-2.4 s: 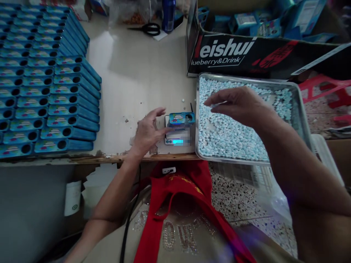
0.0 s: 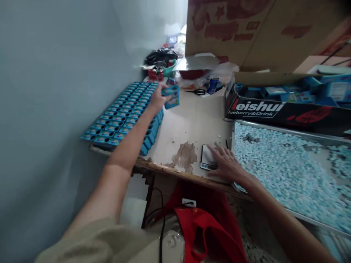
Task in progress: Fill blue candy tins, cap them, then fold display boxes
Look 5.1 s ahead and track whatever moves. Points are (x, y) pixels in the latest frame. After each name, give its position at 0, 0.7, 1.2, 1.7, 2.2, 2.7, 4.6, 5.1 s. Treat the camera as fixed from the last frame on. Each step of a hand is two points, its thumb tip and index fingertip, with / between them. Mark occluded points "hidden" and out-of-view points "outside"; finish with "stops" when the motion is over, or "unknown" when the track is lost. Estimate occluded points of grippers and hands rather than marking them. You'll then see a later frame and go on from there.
blue candy tin: (171, 96) (161, 91) (155, 100) stops
small digital scale: (209, 157) (207, 110) (210, 104) stops
shiny silver cardboard sheets: (196, 63) (196, 63) (196, 63) (196, 63) (196, 63) (196, 63) hidden (255, 90)
metal bowl of blue caps: hidden hidden hidden hidden hidden hidden (189, 60) (186, 67)
left hand: (169, 98)/(167, 91) (181, 89)/(176, 88) (161, 118)/(163, 115) (141, 118)/(144, 117) (155, 136)/(157, 124) (152, 133)/(153, 122) (180, 65)/(181, 71) (177, 78)/(174, 79)
right hand: (205, 170)/(207, 146) (200, 118)/(203, 101) (219, 126)/(216, 128) (188, 123)/(191, 131) (154, 100)/(155, 104) (168, 102)/(173, 104) unknown

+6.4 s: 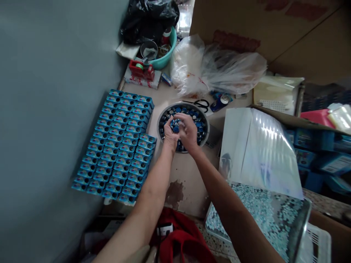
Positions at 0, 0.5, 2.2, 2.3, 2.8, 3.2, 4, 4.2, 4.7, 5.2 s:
handful of blue caps: (175, 126) (178, 130) (122, 201) (127, 201) (119, 199) (121, 194) (130, 198) (131, 197) (123, 197) (116, 193)
left hand: (171, 116)/(178, 114) (171, 123)/(176, 118) (120, 190)/(122, 189) (124, 189)/(125, 186) (117, 191)/(121, 189) (116, 186)/(123, 183) (129, 184)/(129, 189) (129, 186)/(131, 188) (120, 190)/(127, 183) (113, 185)/(116, 181)
right hand: (181, 123)/(175, 118) (185, 133)/(183, 132) (122, 191)/(123, 185) (126, 188)/(124, 186) (143, 192)/(142, 193) (146, 188)/(146, 187) (132, 190)/(130, 189) (136, 191)/(130, 192) (143, 187)/(143, 185) (145, 186)/(143, 181)

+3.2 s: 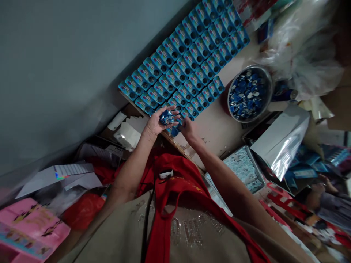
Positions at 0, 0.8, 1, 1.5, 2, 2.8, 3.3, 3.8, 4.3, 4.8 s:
handful of blue caps: (167, 118) (174, 125) (175, 125) (168, 121) (167, 113) (177, 105) (179, 106) (178, 109) (173, 110) (177, 115)
left hand: (166, 107)/(175, 108) (179, 112)/(177, 117) (178, 115)/(179, 117) (170, 113)/(178, 111) (169, 104)/(173, 101) (175, 97)/(179, 89) (177, 96)/(182, 91) (176, 97)/(182, 93) (172, 102)/(181, 97) (175, 99)/(186, 102)
right hand: (181, 127)/(181, 126) (177, 120)/(174, 119) (182, 123)/(175, 121) (189, 122)/(188, 121) (185, 123)/(188, 118) (179, 110)/(181, 110) (181, 115)/(180, 111) unknown

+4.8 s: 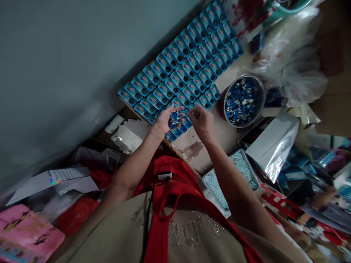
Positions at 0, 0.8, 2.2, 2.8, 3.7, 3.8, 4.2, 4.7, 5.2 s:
handful of blue caps: (174, 120) (176, 115) (184, 115) (183, 121) (185, 105) (185, 109) (188, 106) (195, 98) (192, 105)
left hand: (172, 105)/(183, 107) (177, 103)/(186, 104) (181, 99)/(192, 103) (181, 101)/(195, 105) (180, 91)/(190, 90) (180, 92)/(190, 90) (185, 95)/(194, 92) (191, 85)/(199, 84) (190, 92)/(203, 91)
right hand: (186, 116)/(185, 114) (193, 119)/(193, 121) (196, 113)/(196, 110) (184, 117)/(180, 115) (200, 108)/(204, 103) (198, 106)/(200, 104) (198, 109)/(194, 107) (205, 104)/(207, 102) (195, 104)/(191, 105)

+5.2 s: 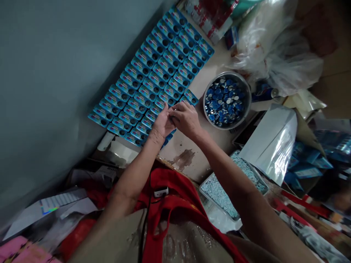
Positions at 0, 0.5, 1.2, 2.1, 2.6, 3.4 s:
handful of blue caps: (172, 117) (174, 111) (174, 119) (179, 124) (181, 121) (176, 113)
left hand: (167, 104)/(181, 101) (164, 99)/(176, 97) (162, 105)/(177, 103) (176, 111)/(187, 109) (179, 113)/(185, 108) (164, 98)/(176, 94)
right hand: (172, 117)/(169, 118) (192, 106)/(194, 105) (186, 103)/(193, 101) (181, 126)/(183, 120) (190, 118)/(188, 114) (189, 101)/(191, 99)

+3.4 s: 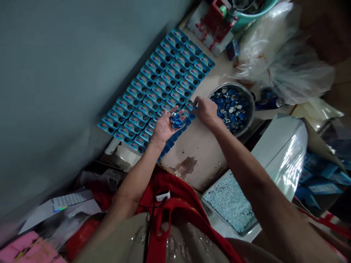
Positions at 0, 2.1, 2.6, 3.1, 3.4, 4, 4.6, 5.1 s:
handful of blue caps: (177, 121) hidden (180, 85) (190, 68) (191, 72) (182, 68) (186, 74) (180, 71)
right hand: (191, 109)/(193, 107) (188, 104)/(186, 103) (213, 60)/(212, 58) (205, 49)/(211, 57) (198, 66)/(193, 61) (201, 68)/(205, 66) (199, 68)/(199, 66) (193, 68)/(200, 66)

